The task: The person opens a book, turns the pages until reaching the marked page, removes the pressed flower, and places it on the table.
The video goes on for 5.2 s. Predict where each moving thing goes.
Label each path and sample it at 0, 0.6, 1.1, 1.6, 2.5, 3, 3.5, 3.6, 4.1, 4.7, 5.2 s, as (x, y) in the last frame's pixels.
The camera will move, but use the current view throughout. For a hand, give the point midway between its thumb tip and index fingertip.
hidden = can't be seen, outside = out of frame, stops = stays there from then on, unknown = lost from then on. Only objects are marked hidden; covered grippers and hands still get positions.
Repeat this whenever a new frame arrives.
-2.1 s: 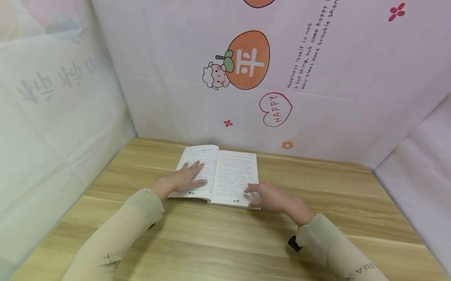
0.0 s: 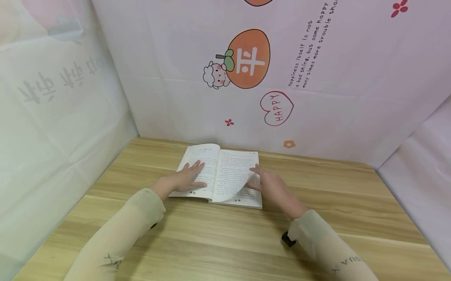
right hand: (252, 178) (237, 178) (231, 180) (224, 183) (212, 196) (209, 200) (206, 204) (205, 205) (203, 210) (220, 203) (249, 195)

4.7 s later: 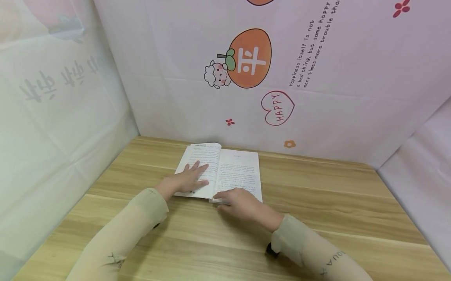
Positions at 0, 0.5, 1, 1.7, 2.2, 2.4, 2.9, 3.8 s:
right hand: (221, 203) (249, 195) (259, 203) (261, 206) (261, 204) (263, 202) (264, 201) (264, 189)

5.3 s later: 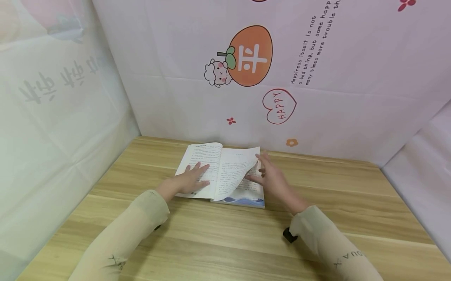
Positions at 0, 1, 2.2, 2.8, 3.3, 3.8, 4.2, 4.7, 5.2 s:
right hand: (255, 166) (251, 168) (231, 178) (227, 185) (225, 186) (222, 189) (218, 191) (215, 194) (212, 195)

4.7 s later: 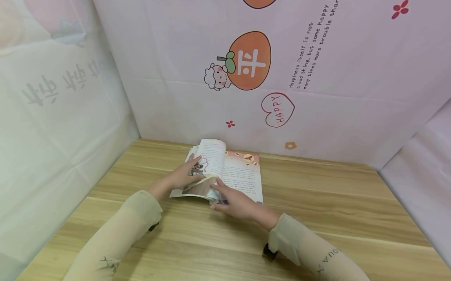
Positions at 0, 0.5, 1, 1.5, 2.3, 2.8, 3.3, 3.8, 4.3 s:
right hand: (214, 195) (212, 197) (210, 200) (208, 202) (214, 199) (232, 200) (249, 202) (255, 205) (260, 209)

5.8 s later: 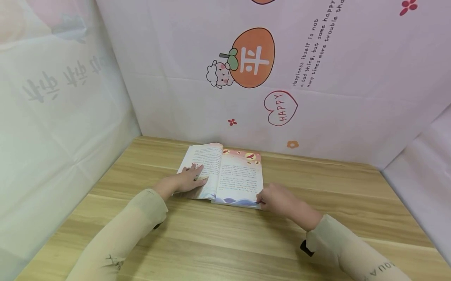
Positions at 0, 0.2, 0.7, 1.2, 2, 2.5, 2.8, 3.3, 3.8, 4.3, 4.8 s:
right hand: (265, 205) (266, 202) (266, 193) (254, 180) (243, 186) (233, 189) (228, 190) (224, 193) (219, 196) (215, 201) (211, 207)

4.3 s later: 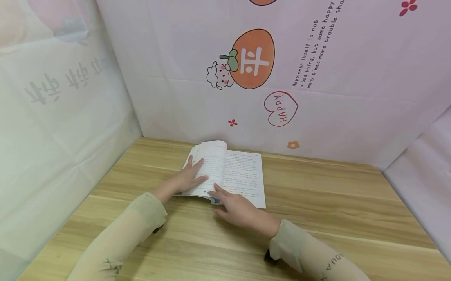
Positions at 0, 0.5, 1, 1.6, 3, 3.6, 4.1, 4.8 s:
right hand: (215, 201) (212, 208) (216, 206) (233, 204) (262, 207) (262, 207) (262, 205) (265, 196)

